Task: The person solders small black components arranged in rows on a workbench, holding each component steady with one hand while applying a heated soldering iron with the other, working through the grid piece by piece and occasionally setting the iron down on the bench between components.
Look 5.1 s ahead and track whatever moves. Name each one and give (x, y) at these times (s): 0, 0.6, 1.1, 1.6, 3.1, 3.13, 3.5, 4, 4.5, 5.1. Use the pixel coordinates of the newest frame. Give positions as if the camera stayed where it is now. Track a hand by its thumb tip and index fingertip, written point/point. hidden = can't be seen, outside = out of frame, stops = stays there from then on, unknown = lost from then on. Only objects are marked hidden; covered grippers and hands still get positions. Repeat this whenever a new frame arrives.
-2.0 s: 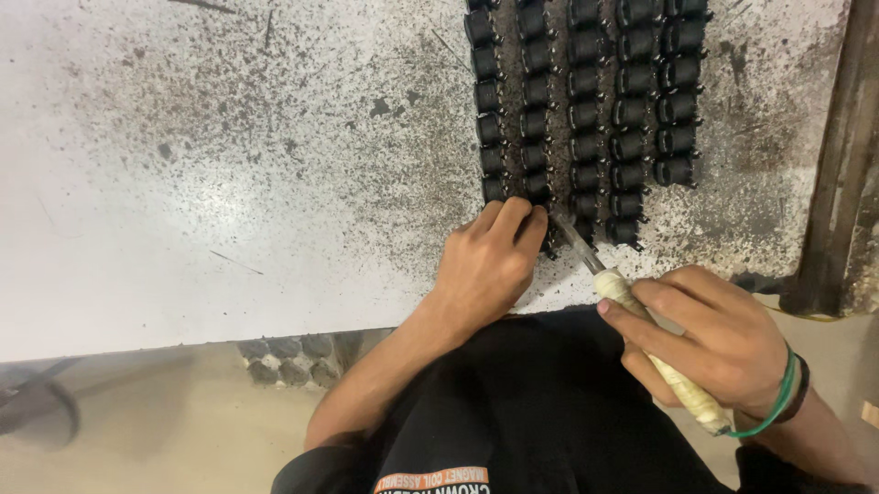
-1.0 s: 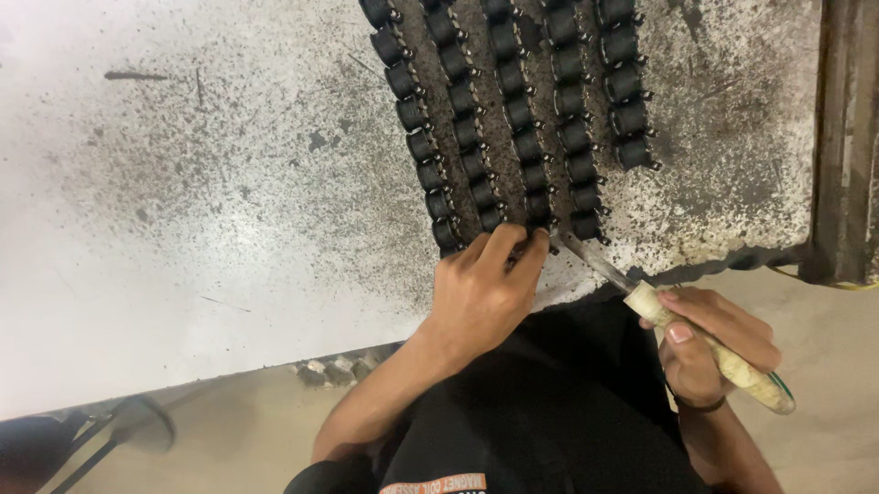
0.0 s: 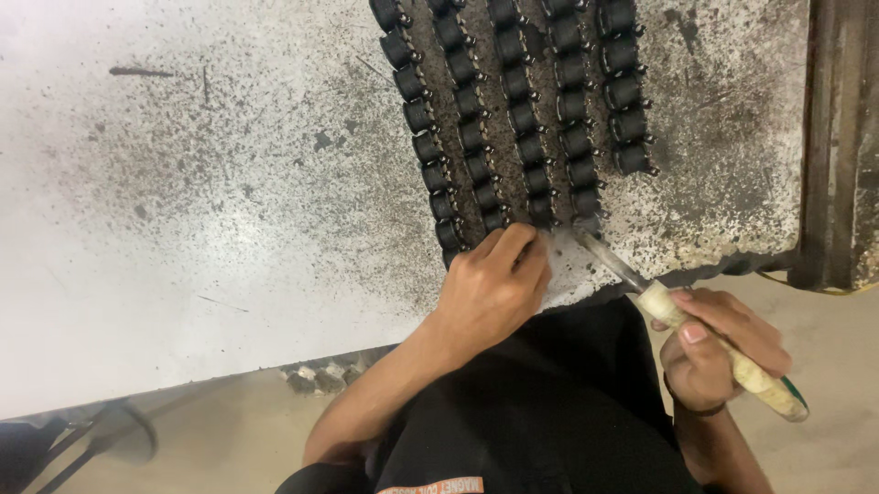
soldering iron with cream taped handle: (679, 318) (674, 318) (716, 292) (686, 317) (683, 277) (688, 275) (679, 276) (723, 254) (674, 249) (681, 228)
left hand: (537, 266)/(542, 241) (520, 268)/(539, 237) (507, 297)/(528, 268) (519, 264)/(531, 233) (524, 234)/(541, 206) (525, 233)/(541, 206) (524, 231)/(540, 202) (510, 255)/(521, 230) (520, 209)/(531, 178) (533, 203)/(537, 182)
right hand: (684, 327)/(675, 299) (682, 329)/(675, 300) (733, 308)/(724, 286) (707, 321)/(704, 294) (701, 282)/(692, 266) (702, 281)/(693, 266) (698, 281)/(693, 261) (743, 248)/(748, 235) (691, 256)/(689, 233) (708, 226)/(692, 220)

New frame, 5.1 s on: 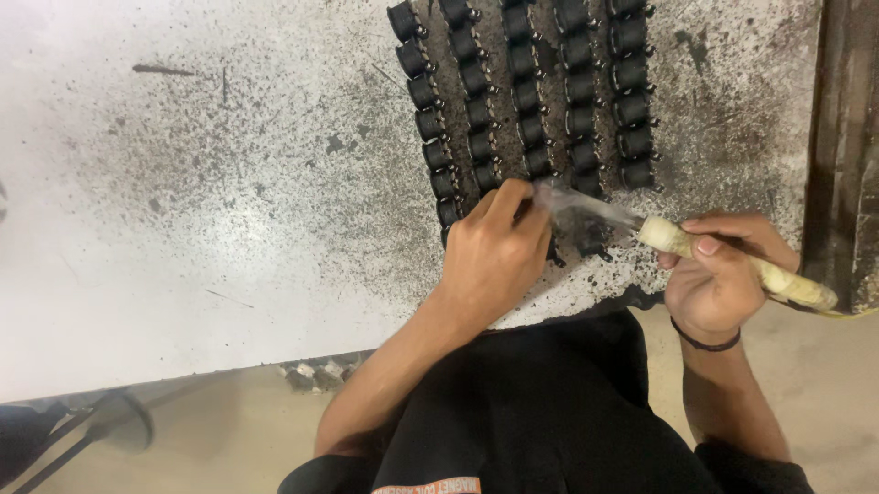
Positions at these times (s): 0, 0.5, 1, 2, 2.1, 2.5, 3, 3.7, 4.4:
soldering iron with cream taped handle: (687, 244) (695, 261) (687, 259) (674, 231) (675, 230) (691, 209) (704, 214) (678, 216) (670, 174)
left hand: (541, 213)/(546, 192) (533, 206)/(546, 186) (533, 204)/(545, 185) (511, 184)/(537, 148) (516, 187)/(537, 155) (532, 186)/(545, 160) (540, 193)/(545, 166) (531, 178)/(542, 154) (507, 129)/(533, 94)
right hand: (714, 243)/(698, 237) (710, 262)/(702, 243) (709, 263)/(698, 248) (692, 235)/(696, 217) (691, 231)/(695, 212) (720, 202)/(701, 199) (722, 209)/(707, 212) (704, 211)/(691, 201) (695, 171)/(688, 156)

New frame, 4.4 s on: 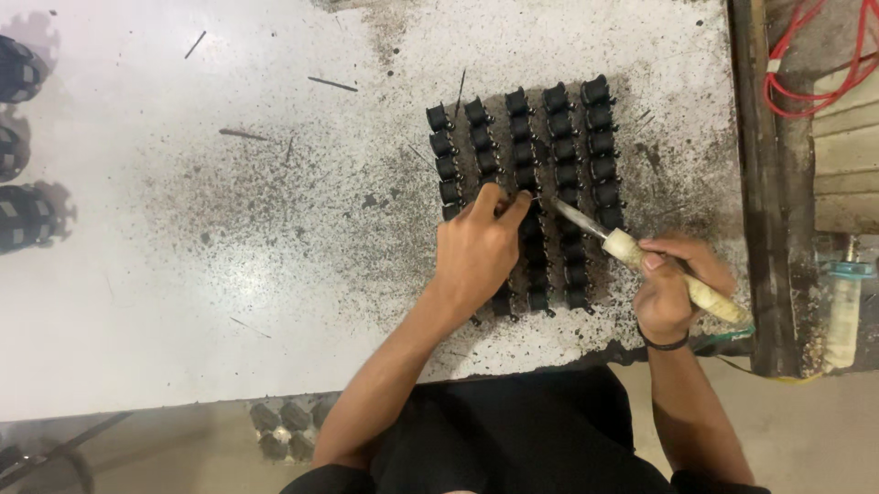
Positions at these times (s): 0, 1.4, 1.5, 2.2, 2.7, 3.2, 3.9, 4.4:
soldering iron with cream taped handle: (643, 258) (641, 255) (642, 253) (637, 229) (636, 223) (648, 221) (648, 200) (631, 203)
left hand: (510, 209)/(531, 185) (522, 215)/(531, 200) (525, 212)/(531, 199) (508, 194)/(525, 172) (517, 189)/(529, 177) (522, 191)/(530, 179) (510, 174)/(525, 160) (511, 163)/(529, 148)
right hand: (662, 256)/(656, 244) (662, 249)/(649, 243) (666, 248)/(651, 243) (655, 228)/(647, 216) (655, 219)/(646, 213) (663, 218)/(655, 211) (669, 201)/(662, 190) (650, 203)/(643, 190)

